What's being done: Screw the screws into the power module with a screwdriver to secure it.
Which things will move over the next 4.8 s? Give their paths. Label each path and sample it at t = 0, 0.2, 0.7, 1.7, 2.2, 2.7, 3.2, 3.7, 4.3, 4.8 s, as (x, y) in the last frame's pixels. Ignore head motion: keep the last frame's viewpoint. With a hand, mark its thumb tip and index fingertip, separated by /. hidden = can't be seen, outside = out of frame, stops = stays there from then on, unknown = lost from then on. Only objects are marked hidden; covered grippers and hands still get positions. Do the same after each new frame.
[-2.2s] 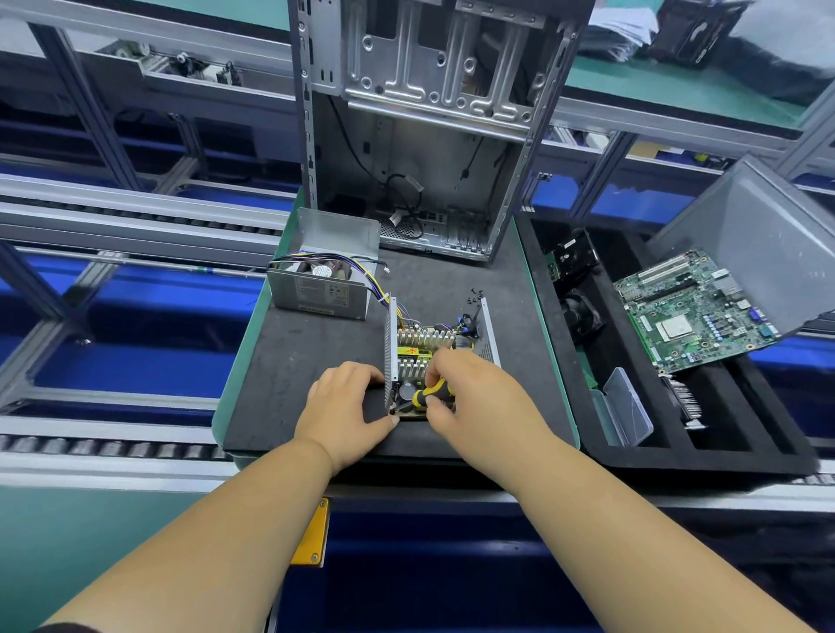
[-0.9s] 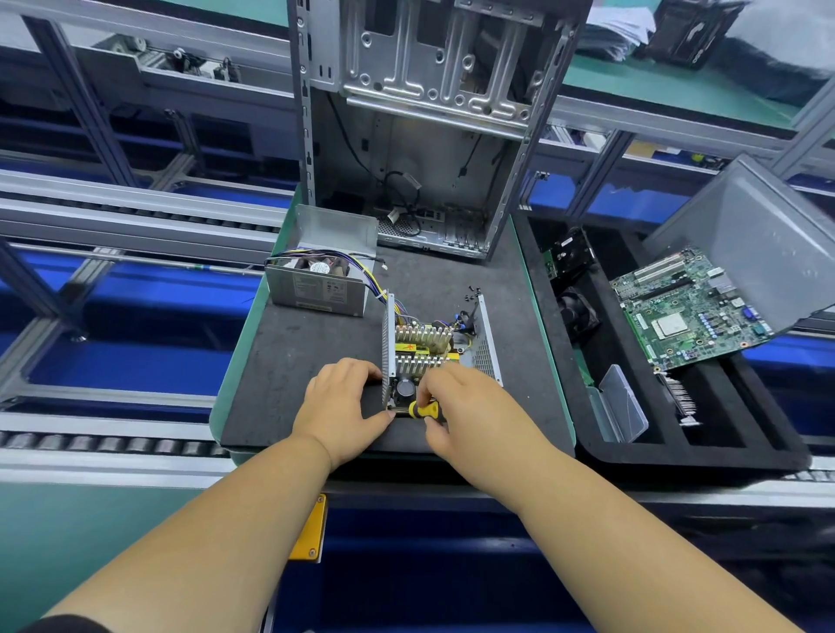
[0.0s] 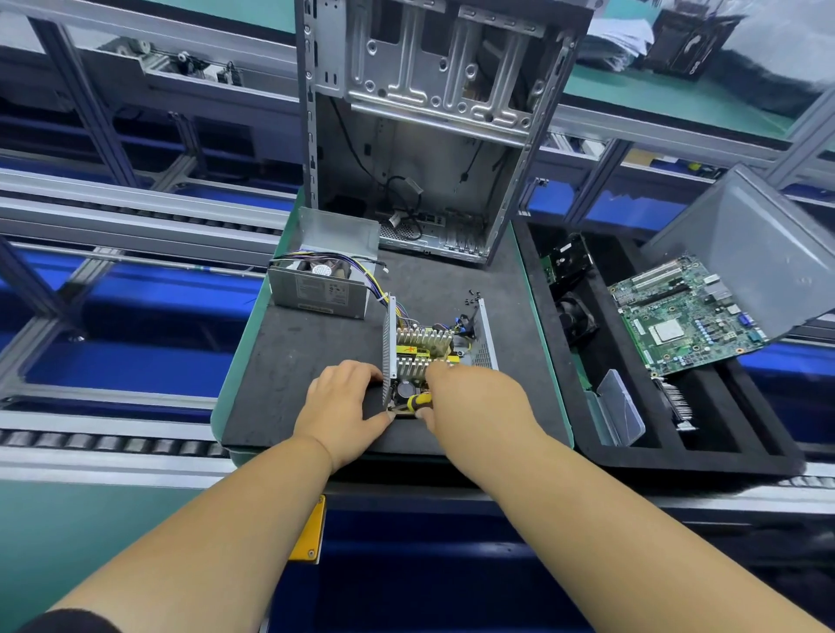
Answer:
yellow and black screwdriver: (420, 401) (420, 397) (434, 385) (416, 391) (406, 391) (412, 368) (411, 361) (415, 356) (512, 344) (642, 355)
open power module with circuit board: (436, 358) (435, 357) (431, 354) (427, 352) (415, 355) (433, 348) (440, 348) (439, 343) (431, 369) (431, 369)
left hand: (391, 410)/(381, 376) (391, 408)/(380, 376) (392, 411)/(382, 377) (395, 421)/(383, 378) (391, 413)/(383, 381) (391, 414)/(382, 382) (392, 414)/(383, 389) (394, 414)/(384, 382) (348, 384)/(355, 360) (452, 368)/(475, 345)
right hand: (431, 399)/(433, 388) (411, 386)/(430, 382) (420, 370)/(441, 367) (414, 355)/(444, 369) (396, 370)/(428, 373) (394, 372)/(420, 369) (394, 359)/(417, 360) (398, 360)/(425, 366) (509, 342)/(521, 351) (647, 375)/(633, 366)

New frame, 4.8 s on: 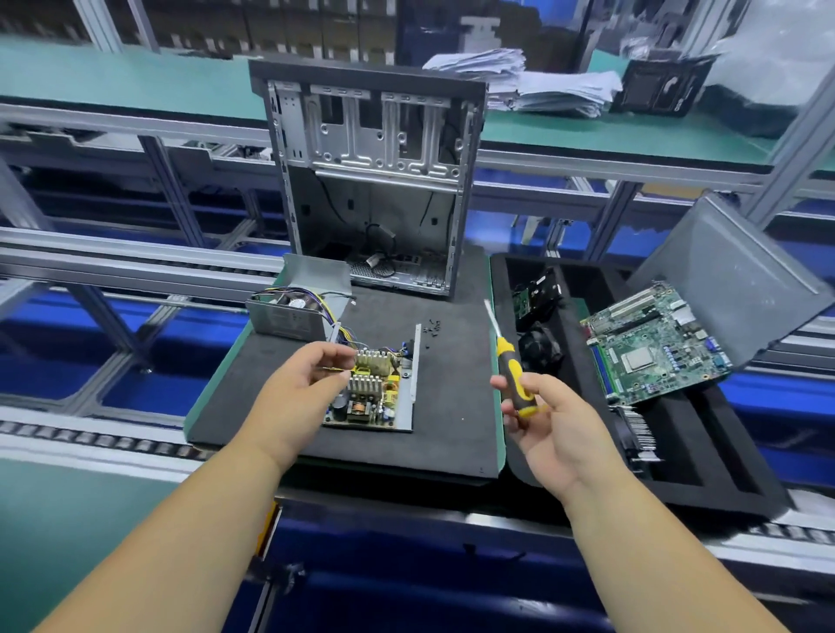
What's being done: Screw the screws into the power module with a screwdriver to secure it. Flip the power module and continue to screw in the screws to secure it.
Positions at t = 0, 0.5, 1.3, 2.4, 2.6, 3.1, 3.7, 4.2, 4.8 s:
yellow and black screwdriver: (510, 364) (515, 349) (453, 292) (449, 305) (454, 298) (478, 237) (509, 237) (508, 236) (481, 256)
small black screw: hidden hidden hidden hidden (426, 304) (418, 249) (444, 242) (445, 243) (419, 261)
left hand: (343, 374)/(356, 354) (343, 348)/(353, 329) (326, 286)/(336, 269) (351, 287)/(363, 271) (357, 286)/(370, 272) (404, 260)/(417, 259) (440, 250)/(440, 247) (439, 248)/(439, 248) (423, 276)/(424, 257)
right hand: (515, 383)/(504, 375) (518, 377)/(499, 354) (456, 287)/(457, 284) (451, 303)/(450, 303) (457, 296)/(455, 295) (496, 231)/(485, 231) (527, 233)/(518, 227) (523, 231)/(516, 225) (499, 251)/(493, 252)

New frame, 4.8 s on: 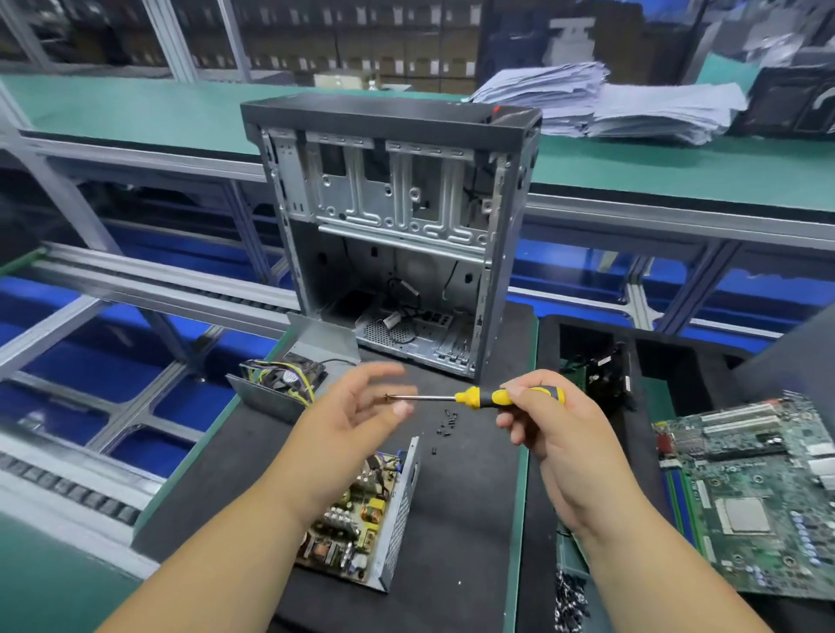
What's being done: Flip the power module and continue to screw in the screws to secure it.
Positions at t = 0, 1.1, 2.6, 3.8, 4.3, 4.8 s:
yellow and black screwdriver: (483, 397) (444, 393) (406, 432) (375, 437) (387, 433) (379, 435)
open power module with circuit board: (357, 518) (336, 523) (319, 508) stops
small black screw: (389, 397) (368, 377) (370, 461) hidden hidden hidden
left hand: (401, 406)/(408, 376) (306, 444)/(336, 451) (329, 465)/(302, 417) (328, 464)/(307, 421) stops
right hand: (510, 392)/(501, 394) (464, 389)/(454, 390) (408, 429)/(411, 424) (392, 426)/(366, 433) (381, 428)/(397, 420) (374, 429)/(383, 409)

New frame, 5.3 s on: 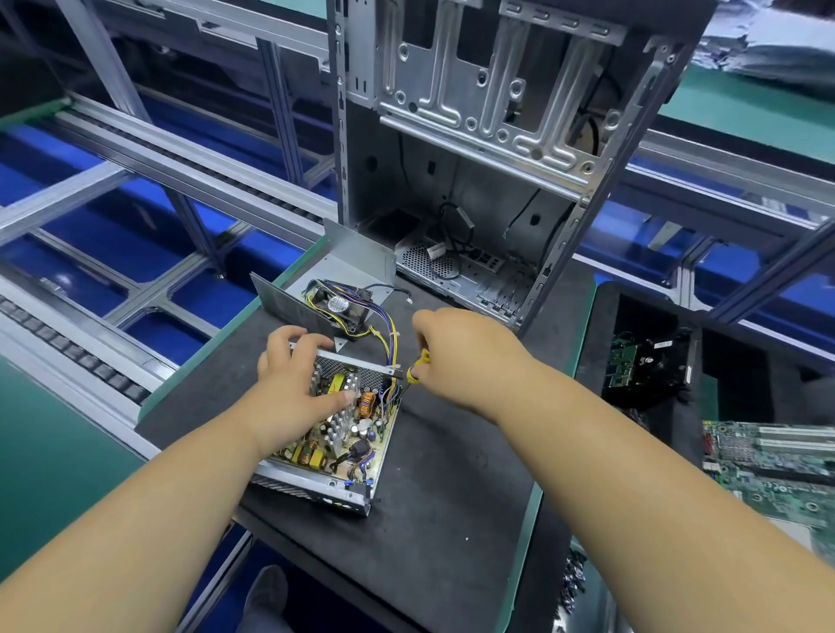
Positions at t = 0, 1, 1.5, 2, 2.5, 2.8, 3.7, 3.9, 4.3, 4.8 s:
yellow and black screwdriver: (417, 369) (422, 369) (429, 377) (421, 376) (418, 350) (433, 374) (463, 377) (450, 387) (457, 381) (458, 388)
open power module with circuit board: (337, 431) (336, 430) (340, 429) (348, 431) (349, 437) (347, 438) (355, 456) (350, 451) (346, 450) (356, 456)
left hand: (352, 388)/(335, 343) (352, 388)/(335, 343) (352, 388)/(335, 343) (351, 389)/(335, 344) (351, 391)/(336, 345) (350, 391)/(336, 345) (352, 358)/(355, 340) (343, 364)/(348, 345) (339, 371)/(347, 354) (349, 373)/(360, 360)
right hand: (411, 361)/(424, 344) (417, 359)/(433, 341) (419, 359)/(450, 354) (413, 379)/(418, 364) (387, 345)/(435, 363) (433, 346)/(437, 362) (472, 362)/(475, 367) (453, 372)/(456, 378) (463, 367)/(467, 373) (462, 373)/(466, 379)

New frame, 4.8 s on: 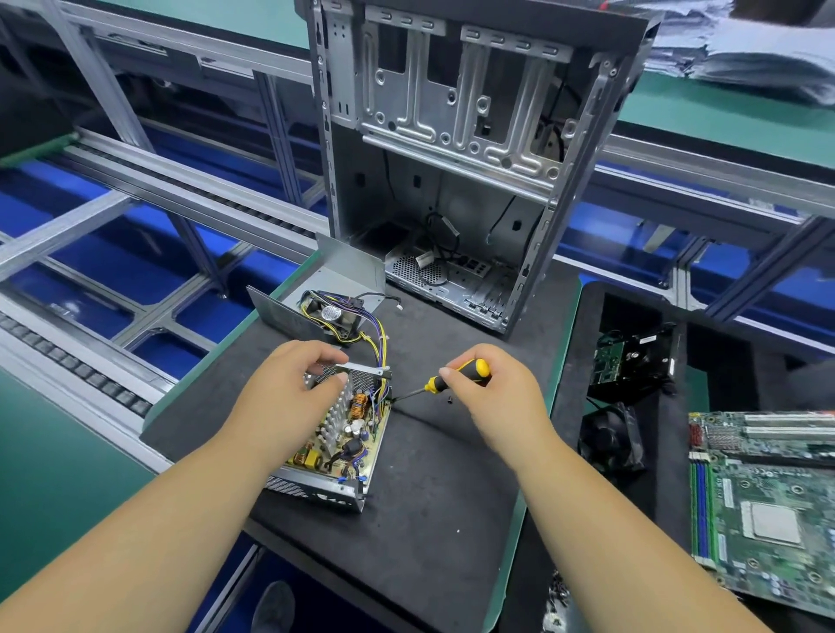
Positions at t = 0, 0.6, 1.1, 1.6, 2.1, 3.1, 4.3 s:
yellow and black screwdriver: (442, 382) (502, 333) (515, 333) (514, 332) (434, 346) (388, 344) (442, 407)
open power module with circuit board: (333, 432) (335, 460) (335, 460) (335, 460) (335, 460) (304, 422) (273, 388)
small black screw: hidden (406, 354) (408, 352) (408, 349) (350, 325) (339, 300) (394, 338)
left hand: (339, 373)/(349, 360) (386, 349)/(403, 351) (402, 356)/(415, 346) (403, 349)/(412, 343) (340, 319)/(362, 319) (244, 405)/(233, 405) (333, 342)/(327, 319)
right hand: (446, 369)/(449, 374) (521, 312)/(522, 321) (534, 310)/(536, 322) (533, 312)/(535, 318) (450, 349)/(439, 346) (402, 341)/(392, 345) (450, 417)/(453, 414)

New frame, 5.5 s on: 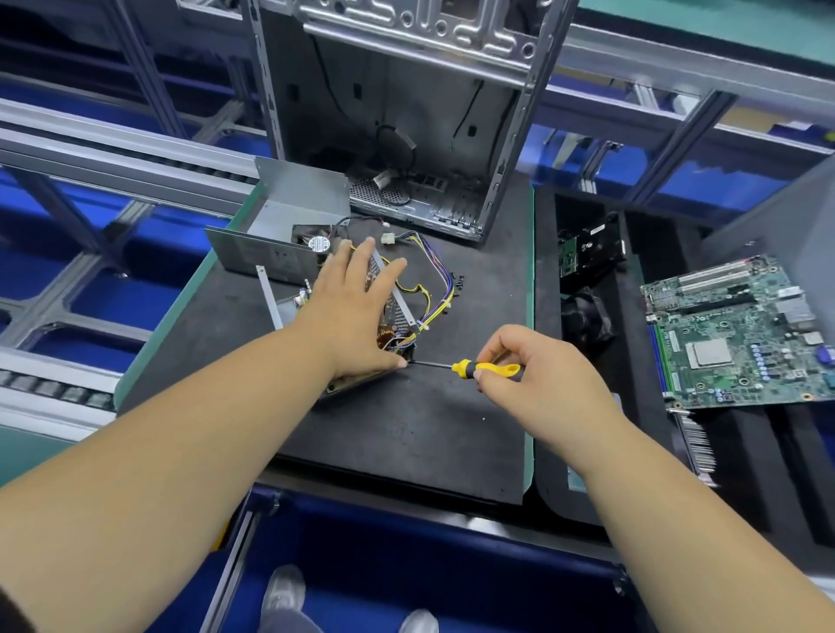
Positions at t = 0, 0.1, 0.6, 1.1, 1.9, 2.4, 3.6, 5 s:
yellow and black screwdriver: (472, 369) (468, 372) (451, 364) (438, 355) (420, 337) (411, 319) (422, 303) (410, 339)
open power module with circuit board: (347, 334) (347, 336) (336, 330) (331, 326) (322, 322) stops
left hand: (408, 360)/(399, 255) (411, 357)/(398, 257) (398, 352)/(400, 272) stops
right hand: (478, 372)/(485, 369) (474, 371)/(483, 372) (456, 362)/(464, 360) (441, 348)/(443, 343) (434, 330)/(418, 327) (410, 314)/(408, 296) (398, 298)/(438, 301) (401, 319)/(434, 318)

